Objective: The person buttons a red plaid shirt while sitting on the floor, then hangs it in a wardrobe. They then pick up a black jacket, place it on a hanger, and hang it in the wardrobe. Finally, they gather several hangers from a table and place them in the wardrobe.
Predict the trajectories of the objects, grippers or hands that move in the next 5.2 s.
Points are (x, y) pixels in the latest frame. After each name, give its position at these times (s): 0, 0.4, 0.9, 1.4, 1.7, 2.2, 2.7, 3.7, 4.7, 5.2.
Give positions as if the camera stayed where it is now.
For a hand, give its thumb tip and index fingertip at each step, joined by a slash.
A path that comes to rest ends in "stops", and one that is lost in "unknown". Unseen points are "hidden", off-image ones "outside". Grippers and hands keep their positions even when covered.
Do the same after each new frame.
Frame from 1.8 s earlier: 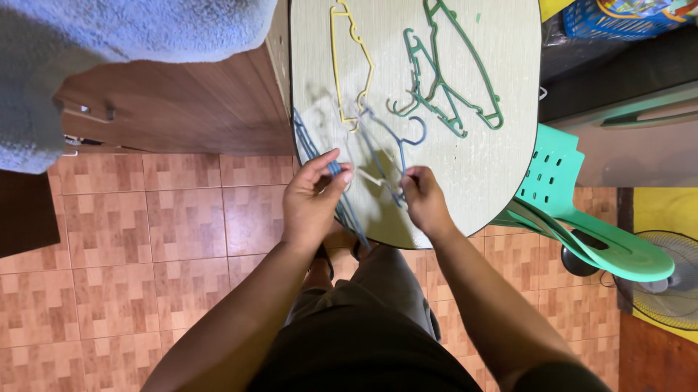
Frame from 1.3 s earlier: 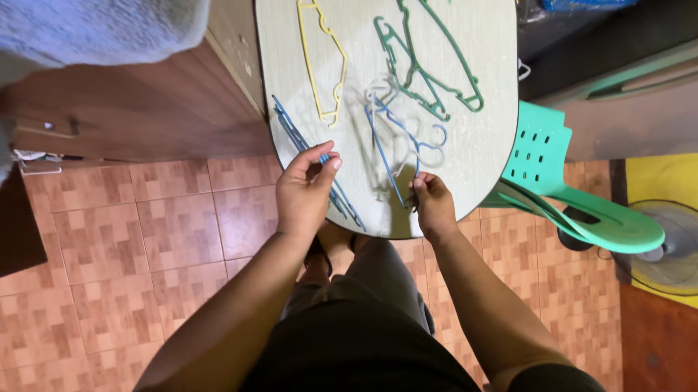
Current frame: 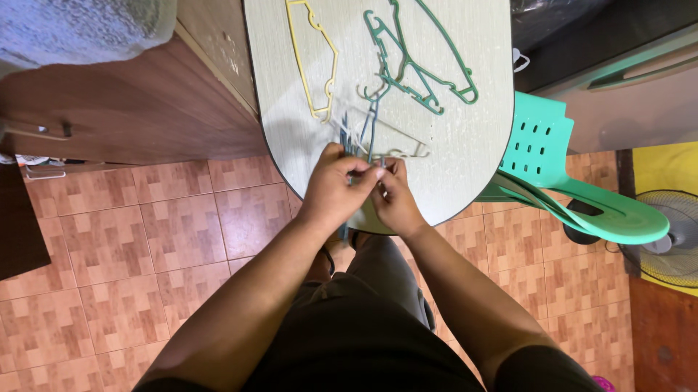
bunch of blue hangers: (347, 174) (329, 153) (298, 151) (296, 141) (302, 143) (320, 167) (324, 141) (429, 112) (444, 78) (465, 68)
single blue hanger: (374, 136) (359, 118) (360, 117) (362, 140) (334, 164) hidden hidden hidden hidden hidden
white hanger: (376, 136) (381, 127) (381, 127) (381, 127) (381, 127) (375, 166) (414, 169) (430, 149) (454, 139) hidden
small green hanger: (397, 65) (397, 65) (397, 65) (397, 65) (397, 65) (397, 65) (397, 65) (454, 70) (476, 108) hidden
large green hanger: (430, 46) (430, 46) (430, 46) (430, 46) (430, 46) (430, 46) (430, 46) (430, 46) (448, 44) (421, 60)
left hand: (377, 170)/(368, 168) (346, 157)/(342, 145) (309, 158)/(310, 148) (345, 158)/(333, 135) (358, 155)/(343, 142) (319, 151)/(311, 143) (351, 153)/(348, 140) (410, 124)/(404, 106) (441, 98)/(422, 66) (467, 84)/(449, 54)
right hand: (373, 184)/(370, 171) (350, 160)/(362, 141) (331, 144)/(347, 138) (361, 174)/(365, 167) (358, 200)/(359, 188) (383, 196)/(375, 180) (414, 187)/(411, 174) (439, 124)/(445, 109) (468, 105)/(471, 82) (460, 116)/(456, 109)

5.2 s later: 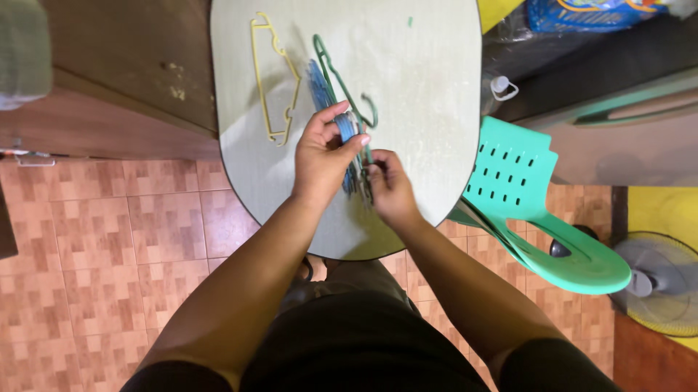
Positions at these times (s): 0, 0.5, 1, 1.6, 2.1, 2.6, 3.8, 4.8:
bunch of blue hangers: (339, 128) (371, 122) (389, 123) (369, 95) stops
large green hanger: (345, 103) (359, 103) (370, 110) (355, 77) (355, 77) (355, 77) (355, 77) hidden
yellow hanger without hook: (276, 78) (276, 78) (276, 78) (278, 79) (299, 95) (302, 80) (298, 147) (298, 147)
small green plastic fragment: (410, 21) (410, 21) (410, 21) (410, 21) (410, 21) outside hidden hidden
left hand: (366, 138)/(349, 106) (419, 120)/(403, 97) (418, 131)/(408, 108) (305, 129)/(297, 114) (326, 139)/(318, 128) (332, 114)/(323, 82) outside unknown
right hand: (374, 165)/(372, 157) (373, 160)/(388, 138) (385, 158)/(407, 139) outside (308, 73)/(305, 69) outside outside outside

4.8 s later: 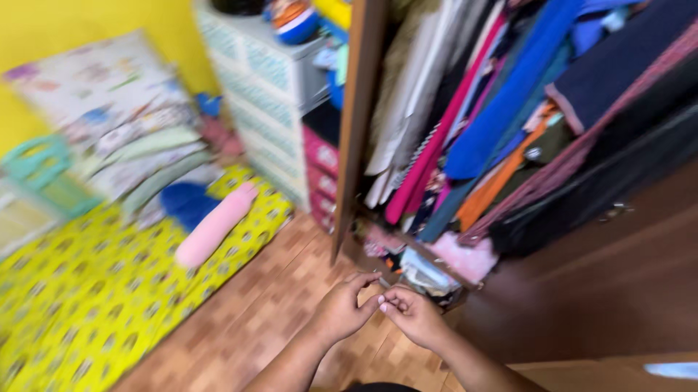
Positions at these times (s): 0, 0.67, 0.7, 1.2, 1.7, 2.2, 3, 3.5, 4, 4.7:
left hand: (381, 299)/(379, 274) (390, 149)/(398, 145) (394, 136)/(404, 140) outside outside outside outside outside outside outside
right hand: (382, 306)/(380, 305) (467, 223)/(459, 219) (475, 221)/(466, 216) outside outside outside outside outside outside outside

